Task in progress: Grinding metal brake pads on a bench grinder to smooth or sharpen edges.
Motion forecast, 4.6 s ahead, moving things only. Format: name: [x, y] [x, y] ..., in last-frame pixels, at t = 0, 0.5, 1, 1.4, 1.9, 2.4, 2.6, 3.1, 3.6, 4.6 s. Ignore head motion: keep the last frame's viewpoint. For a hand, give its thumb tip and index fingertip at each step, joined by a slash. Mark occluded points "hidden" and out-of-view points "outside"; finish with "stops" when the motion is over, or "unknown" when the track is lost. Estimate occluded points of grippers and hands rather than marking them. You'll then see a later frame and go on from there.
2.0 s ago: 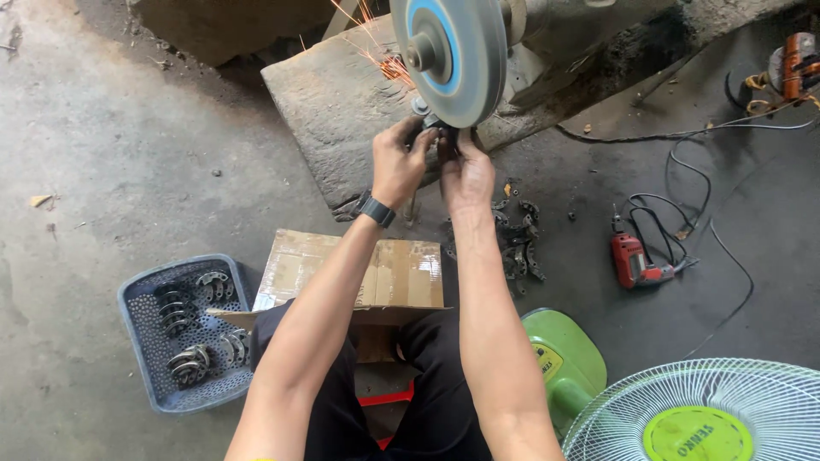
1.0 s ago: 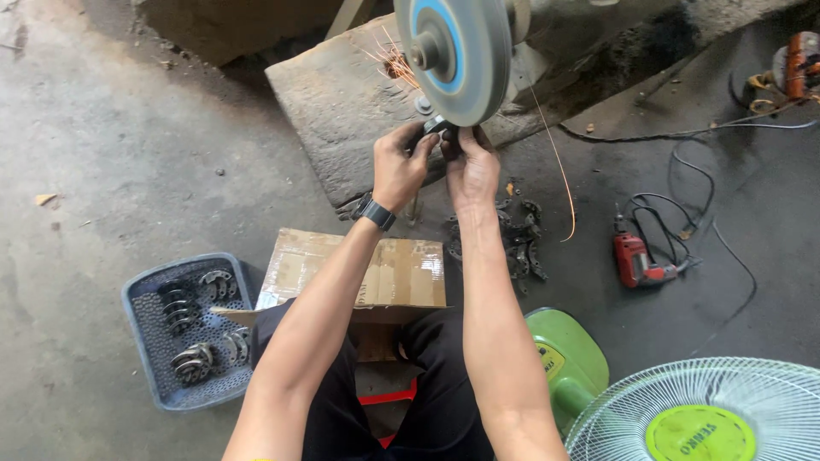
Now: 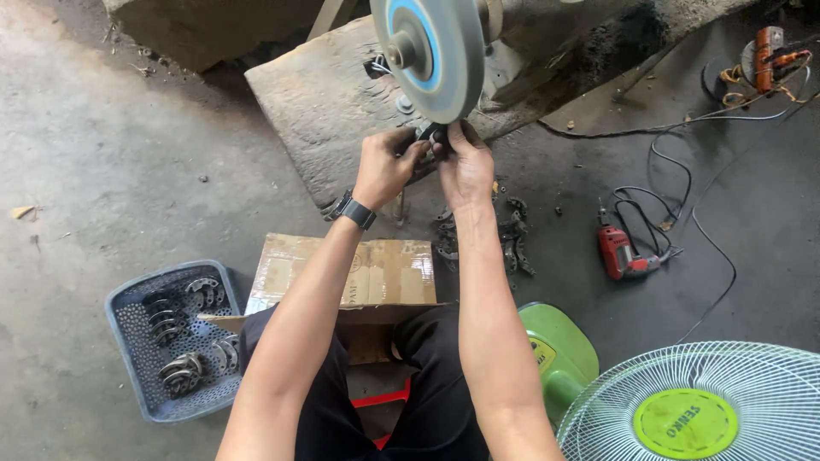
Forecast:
curved metal brake pad: [430, 132] [415, 129] [414, 126] [408, 125] [427, 131] [415, 124] [415, 122] [416, 120] [414, 120] [409, 122]
left hand: [424, 142]/[414, 128] [406, 146]/[400, 140] [404, 139]/[399, 122] [386, 141]/[382, 123] [416, 147]/[410, 135] [404, 145]/[400, 127] [403, 146]/[401, 129] [404, 142]/[401, 124] [403, 137]/[397, 119] [396, 147]/[392, 130]
right hand: [456, 122]/[451, 114] [434, 123]/[431, 115] [437, 120]/[431, 112] [422, 128]/[418, 119] [449, 126]/[451, 116] [434, 124]/[431, 118] [431, 124]/[428, 119] [434, 123]/[432, 114] [437, 123]/[441, 112] [427, 126]/[423, 119]

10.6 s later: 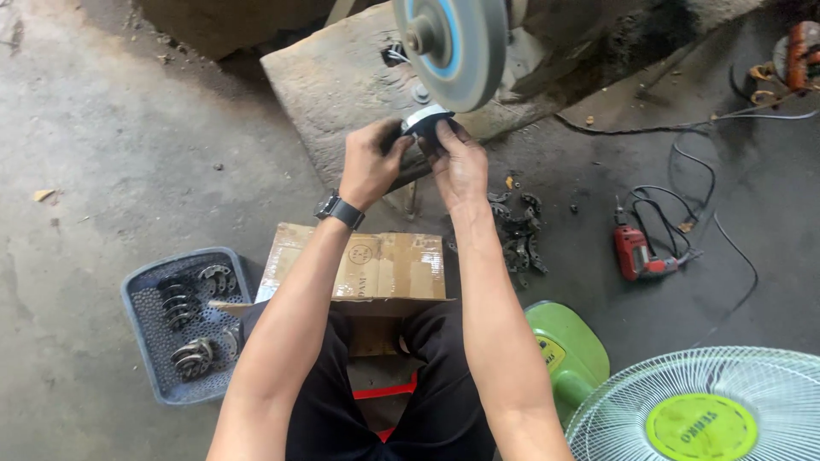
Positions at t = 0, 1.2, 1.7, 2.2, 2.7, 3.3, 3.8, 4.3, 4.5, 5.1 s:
curved metal brake pad: [425, 119] [430, 121] [443, 124] [450, 126] [460, 126] [424, 116] [436, 117] [457, 117] [439, 113] [433, 114]
left hand: [409, 139]/[401, 120] [412, 143]/[404, 124] [438, 126]/[431, 119] [444, 127]/[436, 116] [453, 128]/[448, 116] [404, 134]/[400, 116] [425, 134]/[421, 119] [450, 123]/[443, 110] [430, 129]/[426, 116] [421, 125]/[415, 109]
right hand: [444, 123]/[440, 117] [449, 123]/[444, 115] [474, 115]/[468, 105] [480, 115]/[471, 103] [491, 113]/[481, 104] [441, 116]/[436, 108] [459, 111]/[459, 100] [485, 107]/[480, 97] [462, 107]/[458, 96] [454, 108]/[452, 98]

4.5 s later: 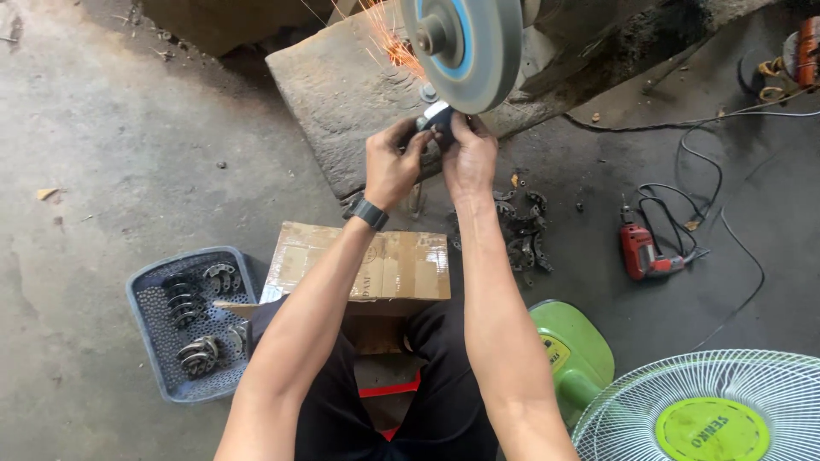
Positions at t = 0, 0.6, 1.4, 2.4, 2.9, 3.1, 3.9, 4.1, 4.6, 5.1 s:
curved metal brake pad: [436, 117] [430, 117] [418, 110] stops
left hand: [427, 132]/[422, 119] [417, 129]/[412, 112] [395, 126]/[391, 106] stops
right hand: [460, 110]/[456, 98] [452, 111]/[449, 101] [435, 117]/[427, 109] [432, 112]/[428, 106] [437, 114]/[436, 107] [433, 116]/[429, 107] [430, 114]/[429, 107] [433, 113]/[432, 107] [433, 116]/[430, 112] [433, 117]/[428, 113]

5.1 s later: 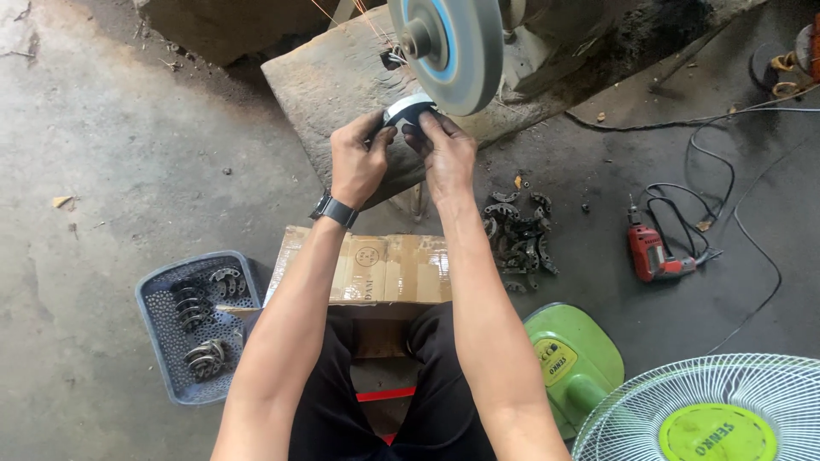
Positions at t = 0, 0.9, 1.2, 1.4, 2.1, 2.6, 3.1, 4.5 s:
curved metal brake pad: [409, 108] [406, 107] [403, 118] [420, 123] [420, 115] [412, 112] [408, 111] [422, 121]
left hand: [391, 130]/[387, 110] [384, 127]/[382, 107] [384, 141]/[382, 121] [413, 144]/[408, 131] [411, 141]/[409, 127] [393, 138]/[390, 116] [396, 133]/[392, 117] [411, 138]/[407, 130]
right hand: [426, 116]/[421, 112] [424, 116]/[418, 111] [422, 121]/[415, 118] [443, 117]/[439, 110] [437, 114]/[436, 107] [429, 117]/[424, 111] [429, 117]/[428, 110] [448, 119]/[445, 109]

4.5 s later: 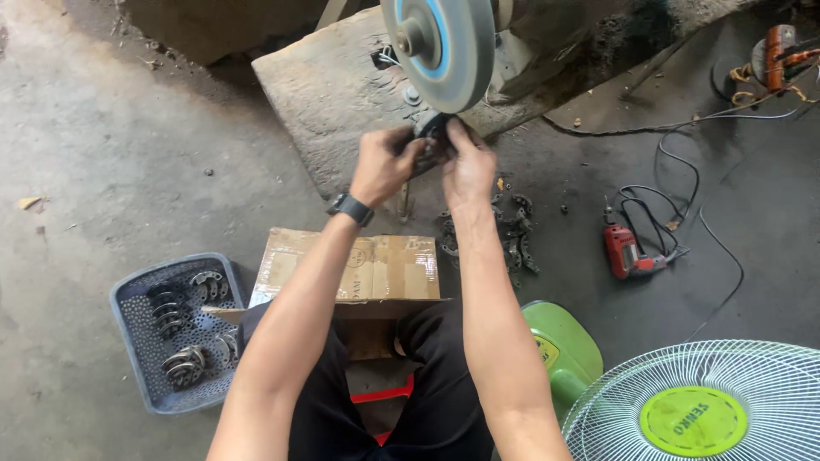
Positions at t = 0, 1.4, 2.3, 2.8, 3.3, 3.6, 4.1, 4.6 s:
curved metal brake pad: [430, 124] [437, 121] [448, 120] [435, 113] [468, 105] [442, 103] [421, 113] [445, 110]
left hand: [420, 141]/[416, 132] [429, 131]/[423, 117] [439, 139]/[437, 126] [416, 120]/[415, 121] [445, 104]/[443, 103] [426, 119]/[424, 115] [409, 138]/[404, 128] [412, 121]/[423, 93]
right hand: [455, 123]/[453, 114] [467, 121]/[459, 114] [474, 111]/[470, 101] [451, 124]/[441, 122] [478, 118]/[469, 114] [459, 110]/[451, 107] [441, 118]/[434, 111] [457, 122]/[453, 112]

